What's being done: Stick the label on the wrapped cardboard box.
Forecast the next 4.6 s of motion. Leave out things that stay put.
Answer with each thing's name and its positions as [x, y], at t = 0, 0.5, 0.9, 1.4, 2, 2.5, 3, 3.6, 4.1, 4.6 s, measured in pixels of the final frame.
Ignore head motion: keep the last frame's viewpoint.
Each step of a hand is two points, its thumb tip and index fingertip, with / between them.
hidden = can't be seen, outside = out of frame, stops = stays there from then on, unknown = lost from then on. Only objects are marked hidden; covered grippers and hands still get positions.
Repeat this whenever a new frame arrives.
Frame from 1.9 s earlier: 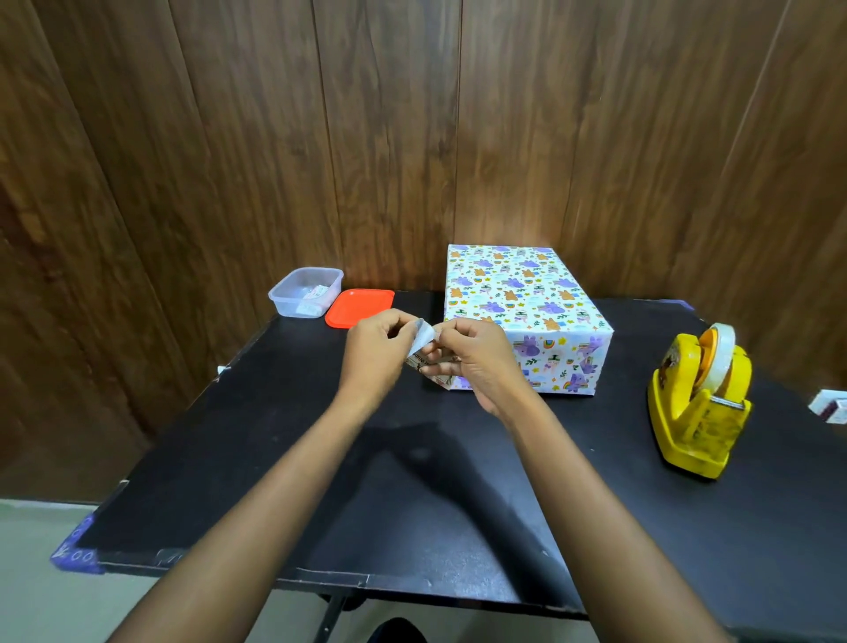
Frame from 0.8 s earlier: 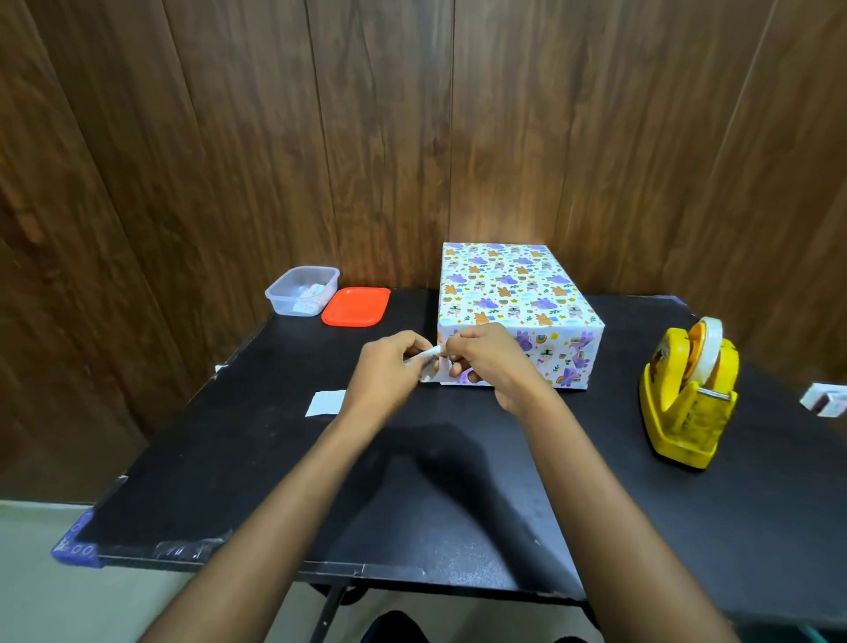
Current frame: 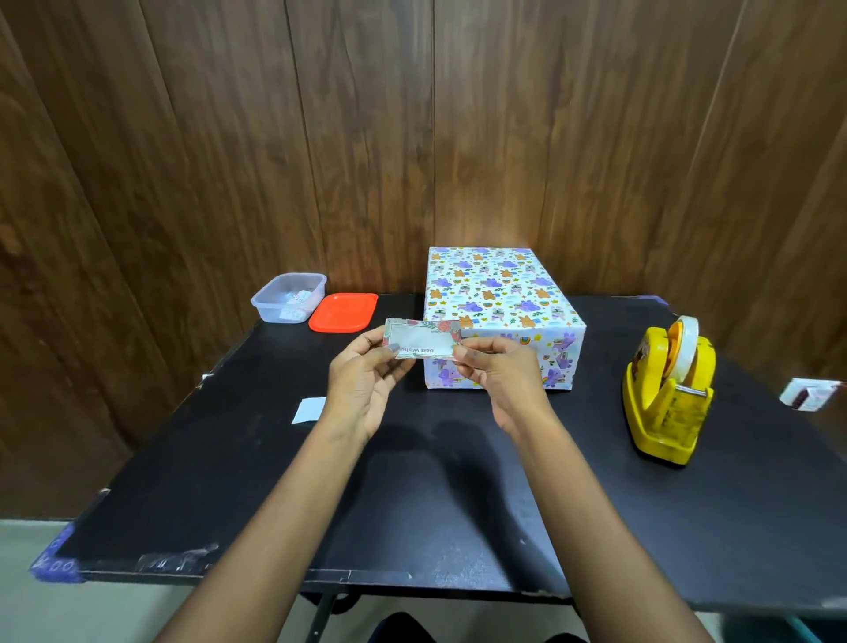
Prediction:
printed gift label: [422, 338] [445, 331] [458, 331] [486, 289] [514, 251] [510, 255] [516, 258] [510, 256] stops
left hand: [397, 350]/[401, 329] [456, 322]/[435, 282] [446, 315]/[453, 317] [456, 274]/[467, 275] [492, 248]/[497, 240] [486, 248]/[490, 241] [498, 248]/[502, 246] [483, 262]/[487, 259] [489, 257]/[493, 249] [485, 259]/[501, 253]
right hand: [455, 351]/[457, 348] [462, 317]/[455, 327] [459, 312]/[480, 288] [513, 304]/[511, 311] [530, 251]/[536, 258] [538, 254]/[534, 255] [528, 252]/[540, 251] [506, 264]/[526, 256] [503, 264]/[523, 255] [508, 264]/[511, 264]

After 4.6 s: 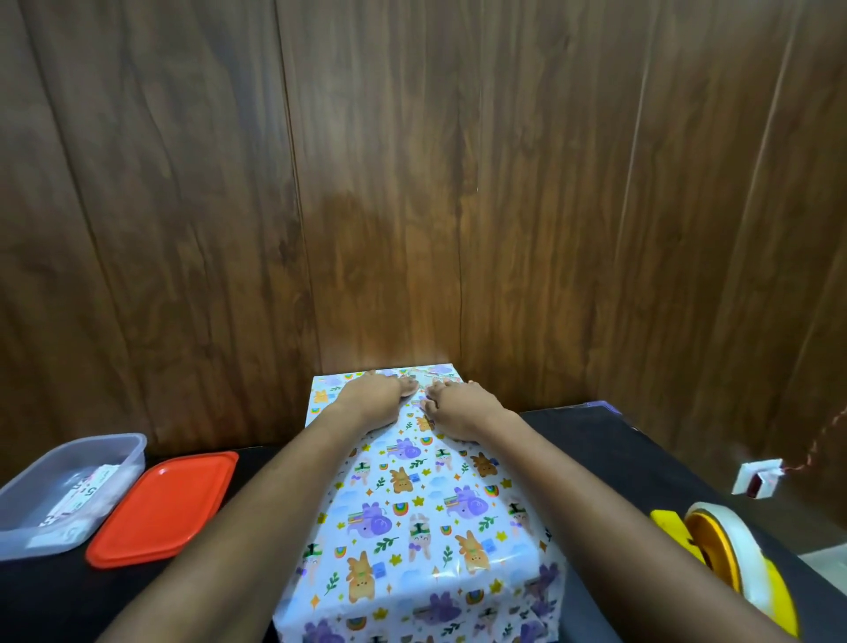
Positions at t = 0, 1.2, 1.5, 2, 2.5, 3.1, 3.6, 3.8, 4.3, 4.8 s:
red plastic lid: [164, 506] [164, 506] [166, 505] [178, 495] [198, 452] [104, 509] [109, 503] [96, 499] [115, 522] [141, 544]
clear plastic container: [66, 496] [66, 496] [66, 496] [66, 496] [93, 511] [118, 567] [121, 568] [98, 578] hidden hidden
left hand: [394, 391]/[416, 376] [107, 568]/[132, 535] [120, 568]/[146, 530] [122, 574]/[153, 534] [101, 548]/[130, 534] [48, 515]/[81, 517] [58, 507]/[68, 524] [44, 500]/[27, 503] [43, 549]/[50, 499] [56, 566]/[84, 481]
right hand: [427, 398]/[431, 392] [194, 514]/[200, 514] [189, 506]/[181, 506] [204, 494]/[209, 487] [192, 439]/[187, 440] [74, 496]/[75, 505] [153, 510]/[147, 493] [138, 459]/[116, 489] [171, 396]/[125, 451] [85, 402]/[150, 416]

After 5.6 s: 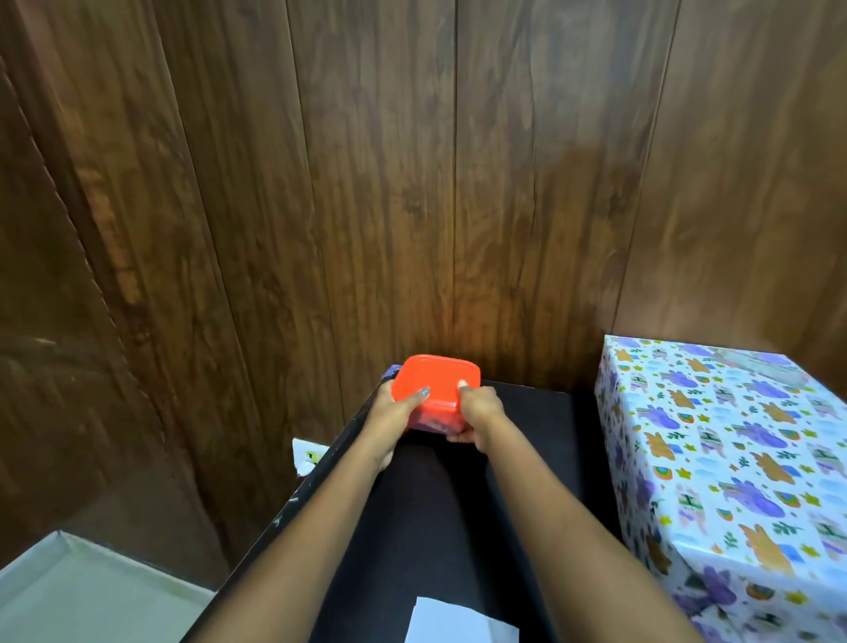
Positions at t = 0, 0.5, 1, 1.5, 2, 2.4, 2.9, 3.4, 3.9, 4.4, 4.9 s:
red plastic lid: [435, 387] [426, 374] stops
clear plastic container: [433, 423] [418, 413] [426, 405] stops
left hand: [430, 386]/[419, 384] [405, 376]/[400, 376] [460, 359]/[464, 348] outside outside outside outside outside outside outside outside/[681, 511]
right hand: [459, 380]/[465, 395] [416, 397]/[438, 395] [535, 366]/[521, 356] outside outside outside unknown

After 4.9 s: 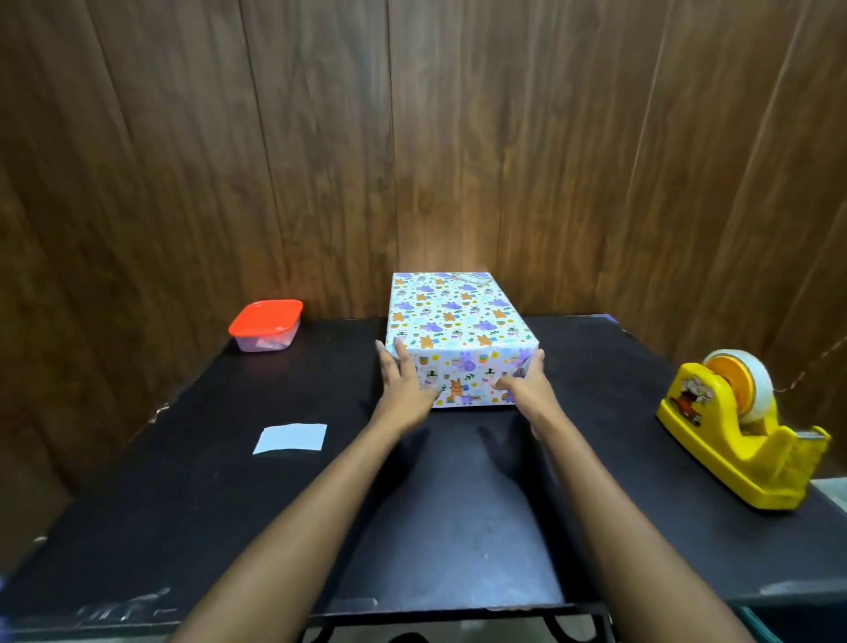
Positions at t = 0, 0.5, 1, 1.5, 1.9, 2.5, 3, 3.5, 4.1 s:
white backing paper: [291, 437] [291, 437] [279, 442] [388, 362] [459, 299] [688, 297] outside outside [810, 605]
left hand: [440, 383]/[395, 336] [276, 410]/[298, 394] [259, 437]/[253, 422] [371, 369]/[378, 341] [447, 291]/[442, 267] [670, 245]/[671, 268] outside outside [768, 533]/[770, 538]
right hand: [491, 386]/[524, 348] [398, 421]/[388, 421] [292, 440]/[298, 431] [388, 358]/[391, 357] [459, 297]/[475, 291] [692, 297]/[690, 276] outside outside [839, 607]/[828, 612]

